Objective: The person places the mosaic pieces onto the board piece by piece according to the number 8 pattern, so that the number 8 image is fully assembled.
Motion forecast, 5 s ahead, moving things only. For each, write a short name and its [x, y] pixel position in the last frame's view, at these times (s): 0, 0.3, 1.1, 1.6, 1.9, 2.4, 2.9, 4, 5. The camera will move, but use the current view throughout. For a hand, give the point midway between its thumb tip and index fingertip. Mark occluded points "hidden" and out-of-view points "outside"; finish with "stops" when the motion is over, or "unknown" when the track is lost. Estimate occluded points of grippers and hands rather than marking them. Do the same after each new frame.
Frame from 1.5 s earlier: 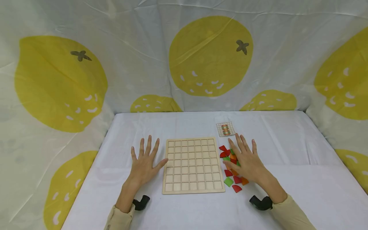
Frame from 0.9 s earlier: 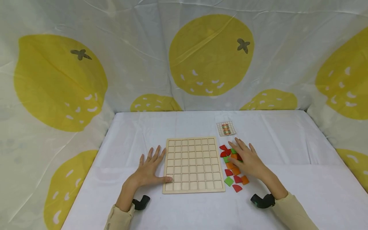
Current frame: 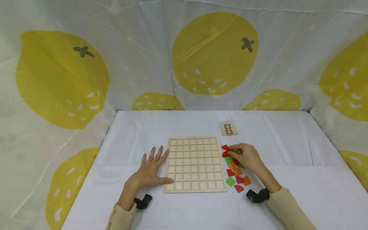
red quarter-circle mosaic piece: [225, 147] [225, 147] [224, 147] [225, 145] [226, 146] [225, 145] [224, 145] [202, 147] [200, 147]
right hand: [225, 152] [223, 149] [220, 148] [222, 146] [223, 146] [223, 147] [221, 146] [197, 148] [196, 147]

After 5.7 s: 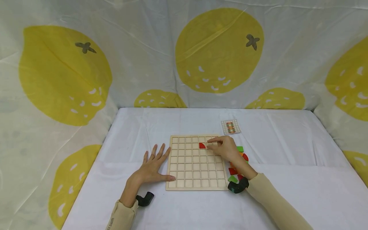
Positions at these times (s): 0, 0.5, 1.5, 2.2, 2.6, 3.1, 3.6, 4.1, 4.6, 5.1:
orange square mosaic piece: hidden hidden [239, 155] [237, 153] [237, 153] [238, 153] [238, 152] [234, 148] [210, 147] [198, 146]
right hand: [204, 145] [227, 149] [238, 156] [237, 155] [236, 156] [237, 155] [238, 153] [234, 150] [209, 148] [196, 146]

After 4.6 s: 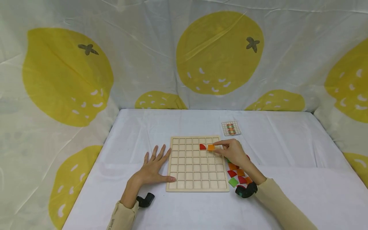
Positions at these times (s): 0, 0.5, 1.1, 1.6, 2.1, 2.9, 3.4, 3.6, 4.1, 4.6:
orange square mosaic piece: [211, 148] [198, 147] stops
right hand: [210, 149] [196, 147] [194, 147] [193, 147] [193, 147] [219, 149] [225, 155] [225, 155] [225, 153] [226, 153]

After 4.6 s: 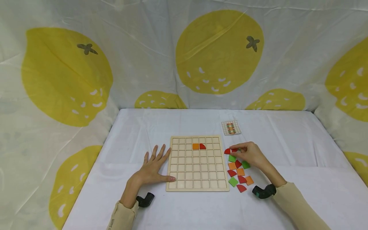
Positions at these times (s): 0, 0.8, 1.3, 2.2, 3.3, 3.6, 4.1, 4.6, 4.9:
red quarter-circle mosaic piece: [228, 151] [227, 150] [211, 145] [191, 147] stops
right hand: [226, 152] [226, 151] [209, 146] [189, 148] [186, 147] [186, 147] [186, 147] [201, 146] [223, 148]

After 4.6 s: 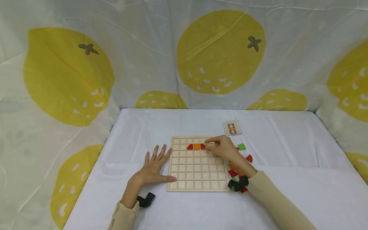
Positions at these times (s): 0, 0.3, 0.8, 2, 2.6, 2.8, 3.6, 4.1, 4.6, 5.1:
green square mosaic piece: hidden hidden [242, 147] [242, 148] [228, 149] [216, 152] [206, 154] stops
right hand: [202, 146] [224, 148] [242, 150] [242, 150] [226, 151] [214, 153] [203, 154] [202, 153] [202, 153] [212, 153]

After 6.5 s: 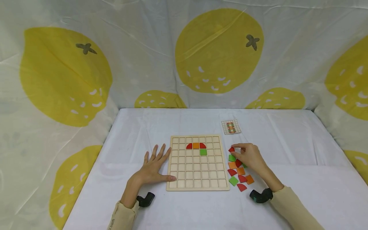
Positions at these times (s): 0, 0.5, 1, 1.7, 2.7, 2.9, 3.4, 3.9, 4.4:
red quarter-circle mosaic piece: [232, 149] [236, 152] [235, 152] [236, 153] [207, 159] [206, 159] stops
right hand: [229, 151] [233, 154] [232, 153] [234, 154] [203, 160] [202, 160] [201, 160] [200, 158] [226, 156]

